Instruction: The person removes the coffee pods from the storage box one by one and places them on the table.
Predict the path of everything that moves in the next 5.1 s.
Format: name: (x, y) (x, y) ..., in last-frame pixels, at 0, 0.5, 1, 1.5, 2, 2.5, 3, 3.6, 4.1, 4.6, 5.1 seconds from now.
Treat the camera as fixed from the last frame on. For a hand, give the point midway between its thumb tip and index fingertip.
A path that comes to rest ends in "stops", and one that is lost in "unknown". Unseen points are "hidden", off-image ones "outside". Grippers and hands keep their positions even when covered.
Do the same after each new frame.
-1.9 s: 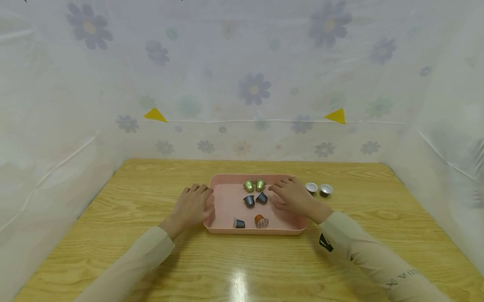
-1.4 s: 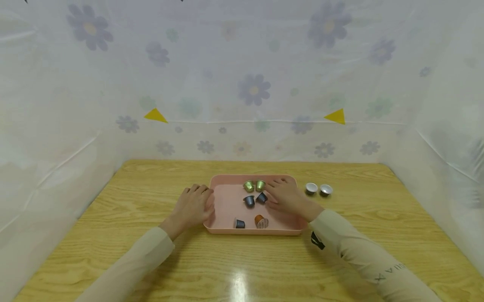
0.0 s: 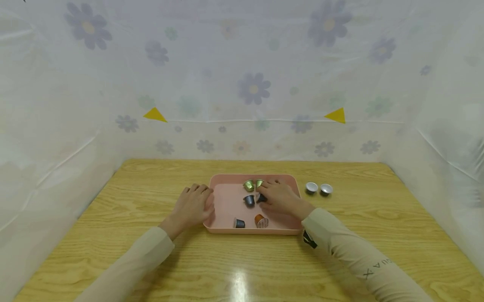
black coffee pod with silver lid: (262, 198) (262, 199) (262, 198) (263, 198) (267, 197) (275, 193) (285, 187) (300, 182) (315, 181) (327, 181) (337, 182)
right hand: (260, 199) (259, 199) (259, 199) (261, 198) (264, 196) (274, 194) (283, 187) (299, 183) (314, 182) (326, 182) (336, 183)

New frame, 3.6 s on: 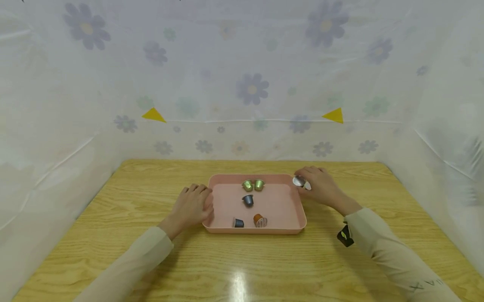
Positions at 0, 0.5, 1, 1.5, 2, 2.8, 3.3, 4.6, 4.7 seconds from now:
black coffee pod with silver lid: (299, 181) (313, 181) (325, 180) (335, 181) (340, 186) (340, 189) (340, 189) hidden hidden
right hand: (297, 183) (312, 182) (324, 182) (334, 182) (339, 186) (340, 188) (340, 188) (322, 186) (319, 186)

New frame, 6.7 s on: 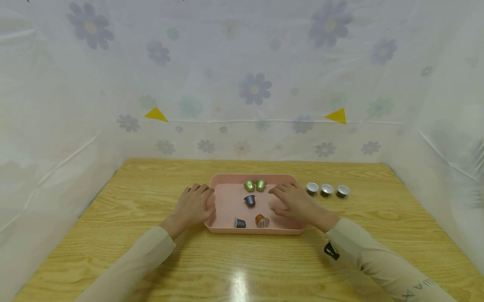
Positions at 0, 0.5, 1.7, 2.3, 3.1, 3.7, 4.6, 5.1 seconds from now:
right hand: (273, 202) (263, 202) (252, 198) (249, 201) (249, 201) (248, 204) (249, 205) (251, 201)

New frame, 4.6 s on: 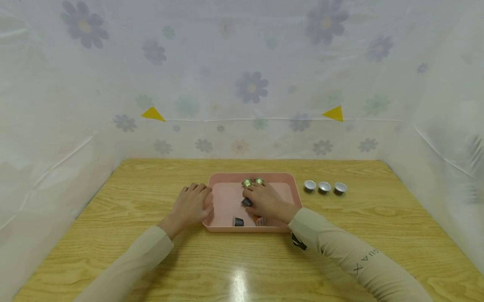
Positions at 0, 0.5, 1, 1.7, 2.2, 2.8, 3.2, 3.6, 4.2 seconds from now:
black coffee pod with silver lid: (247, 202) (250, 199) (258, 195) (269, 191) (279, 186) (296, 181) (308, 179) (319, 178) (336, 178)
right hand: (247, 204) (249, 200) (257, 196) (268, 193) (277, 187) (295, 182) (308, 180) (319, 179) (337, 179)

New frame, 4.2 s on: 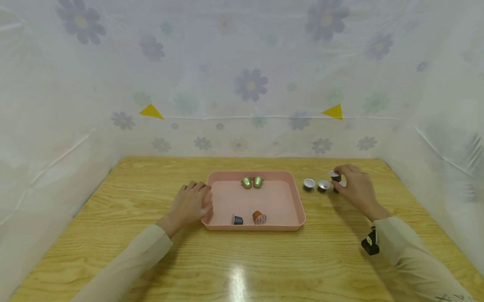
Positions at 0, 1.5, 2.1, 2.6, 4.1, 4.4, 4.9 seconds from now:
black coffee pod with silver lid: (335, 176) (354, 184) (355, 187) stops
right hand: (336, 177) (356, 186) (357, 190) stops

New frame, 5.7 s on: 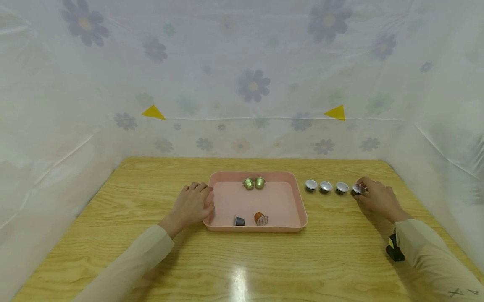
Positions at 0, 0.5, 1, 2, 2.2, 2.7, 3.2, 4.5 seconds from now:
right hand: (358, 191) (358, 188) (352, 184) (313, 192) (305, 195) (289, 201) (278, 208) (263, 219)

